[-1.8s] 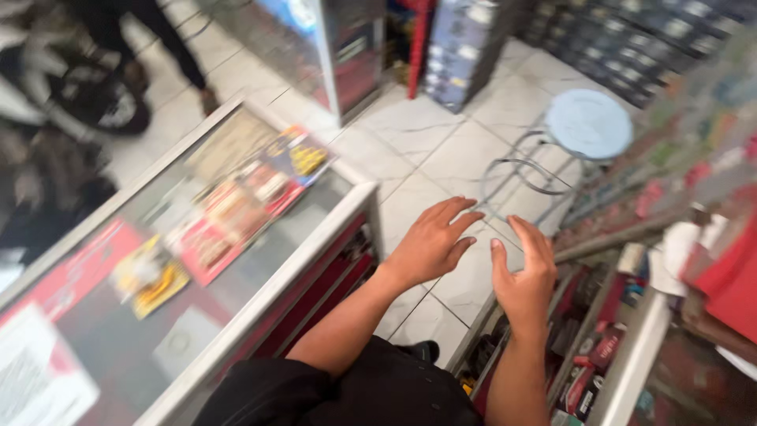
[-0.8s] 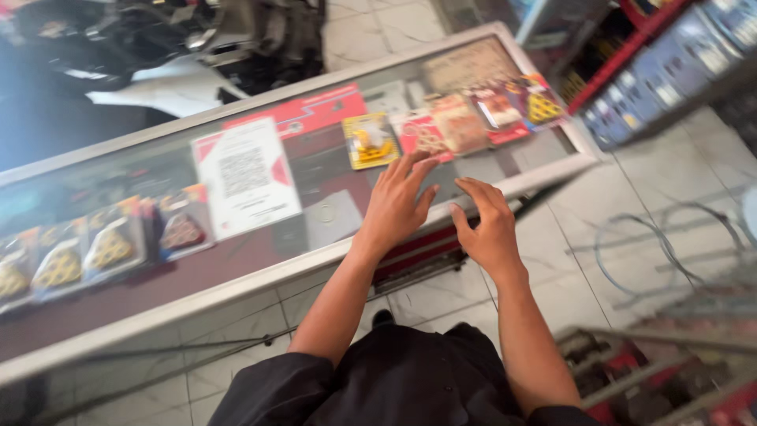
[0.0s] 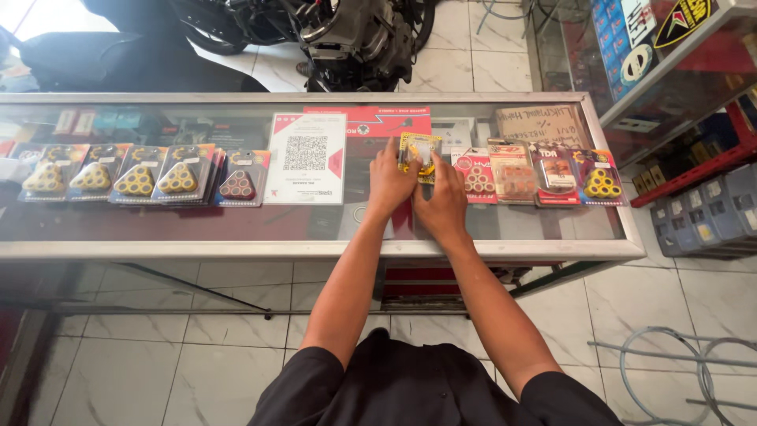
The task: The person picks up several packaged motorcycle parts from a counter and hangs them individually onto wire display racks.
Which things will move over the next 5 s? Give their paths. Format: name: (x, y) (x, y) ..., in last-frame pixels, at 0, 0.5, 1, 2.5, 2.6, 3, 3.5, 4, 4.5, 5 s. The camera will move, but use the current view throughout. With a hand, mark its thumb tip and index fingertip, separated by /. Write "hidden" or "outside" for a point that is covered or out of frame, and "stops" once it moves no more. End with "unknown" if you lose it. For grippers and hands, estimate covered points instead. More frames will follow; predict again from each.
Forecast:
yellow ANOM blister pack: (420, 156) (420, 162) (411, 168) (481, 247) (489, 258) (574, 357) outside outside outside outside
left hand: (418, 160)/(390, 136) (414, 151)/(414, 153) (411, 145)/(409, 157) (452, 255)/(459, 248) (457, 262)/(466, 254) (508, 340)/(522, 335) (578, 413)/(588, 415) outside outside outside
right hand: (417, 182)/(433, 153) (419, 182)/(457, 144) (429, 167)/(429, 149) (472, 261)/(522, 222) (478, 269)/(530, 231) (601, 359)/(611, 339) outside outside outside outside

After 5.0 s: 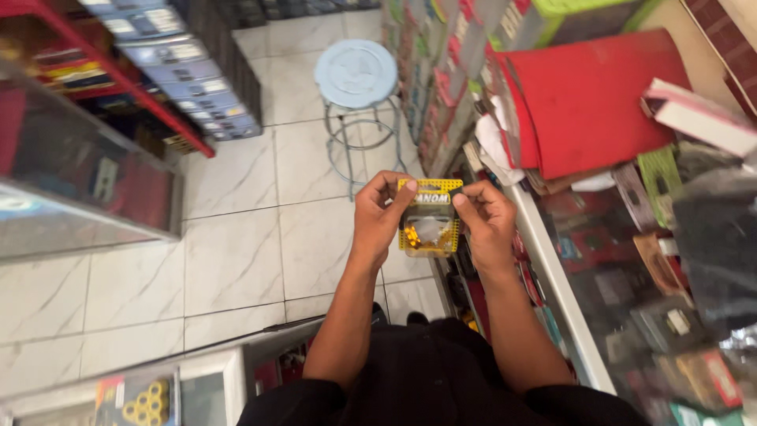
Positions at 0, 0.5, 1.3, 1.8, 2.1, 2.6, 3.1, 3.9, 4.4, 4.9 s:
yellow ANOM blister pack: (429, 218) (504, 221) (737, 227) outside outside outside outside outside outside outside
left hand: (414, 184)/(413, 185) (510, 191)/(508, 193) outside outside outside outside outside outside outside outside
right hand: (457, 196)/(460, 199) (539, 206)/(539, 210) outside outside outside outside outside outside outside outside

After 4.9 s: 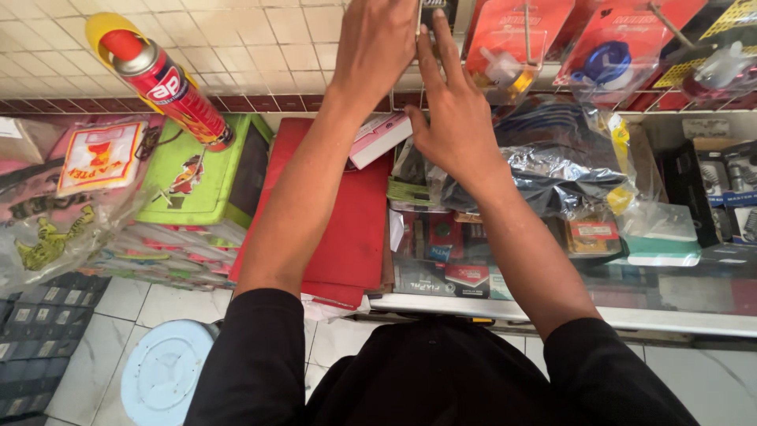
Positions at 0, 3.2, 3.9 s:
yellow ANOM blister pack: (433, 21) (417, 40) (403, 40)
right hand: (413, 112)/(423, 30) (421, 97)/(427, 26) (422, 96)/(417, 30)

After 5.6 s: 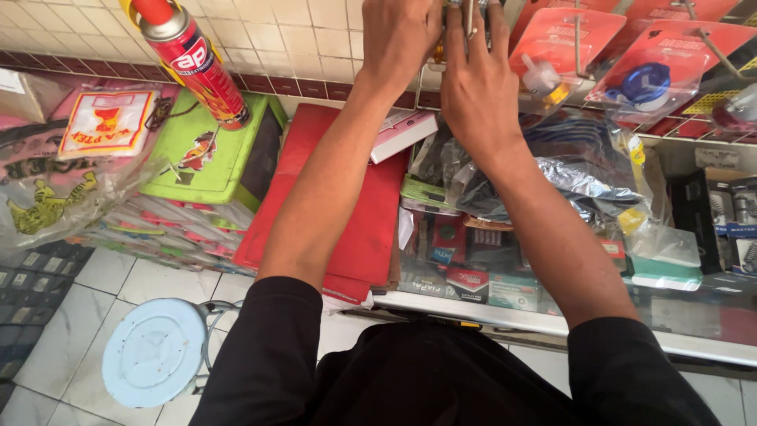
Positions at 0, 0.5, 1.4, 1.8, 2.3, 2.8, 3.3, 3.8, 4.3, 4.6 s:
yellow ANOM blister pack: (455, 21) (451, 32) (432, 95) (432, 95) hidden hidden hidden hidden hidden hidden
left hand: (438, 1)/(437, 3) (424, 13)/outside (381, 138)/(367, 96) (304, 261)/(278, 235) (235, 416)/(194, 411) outside outside outside outside outside
right hand: (461, 68)/(459, 8) (456, 72)/(462, 10) (397, 178)/(403, 122) (322, 272)/(301, 232) (248, 414)/(212, 388) outside outside outside outside outside

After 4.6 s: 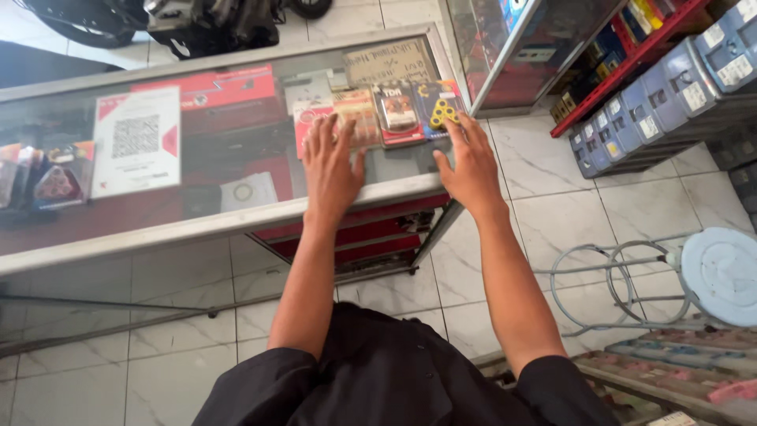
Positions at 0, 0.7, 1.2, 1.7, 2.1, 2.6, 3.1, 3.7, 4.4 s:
red HVS roller pack: (312, 127) (314, 116) (308, 119) (297, 99) (306, 110) (322, 120) (418, 165) (604, 324) outside
left hand: (362, 152)/(353, 121) (337, 138)/(320, 113) (333, 134)/(309, 114) (323, 123)/(278, 93) (309, 109)/(276, 87) (323, 100)/(322, 117) (408, 169)/(415, 160) (547, 300)/(545, 313) outside
right hand: (436, 155)/(446, 120) (395, 135)/(412, 96) (388, 140)/(406, 100) (330, 122)/(339, 76) (339, 121)/(338, 85) (353, 136)/(356, 119) (448, 185)/(455, 173) (606, 343)/(598, 333) outside

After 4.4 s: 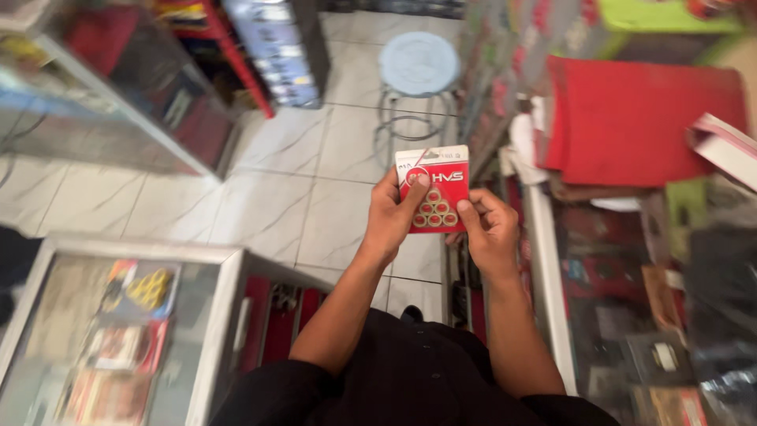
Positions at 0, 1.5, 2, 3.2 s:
red HVS roller pack: (433, 189) (711, 130) outside outside
left hand: (423, 177)/(430, 168) (756, 101)/(754, 102) outside outside
right hand: (462, 201)/(453, 203) outside outside outside

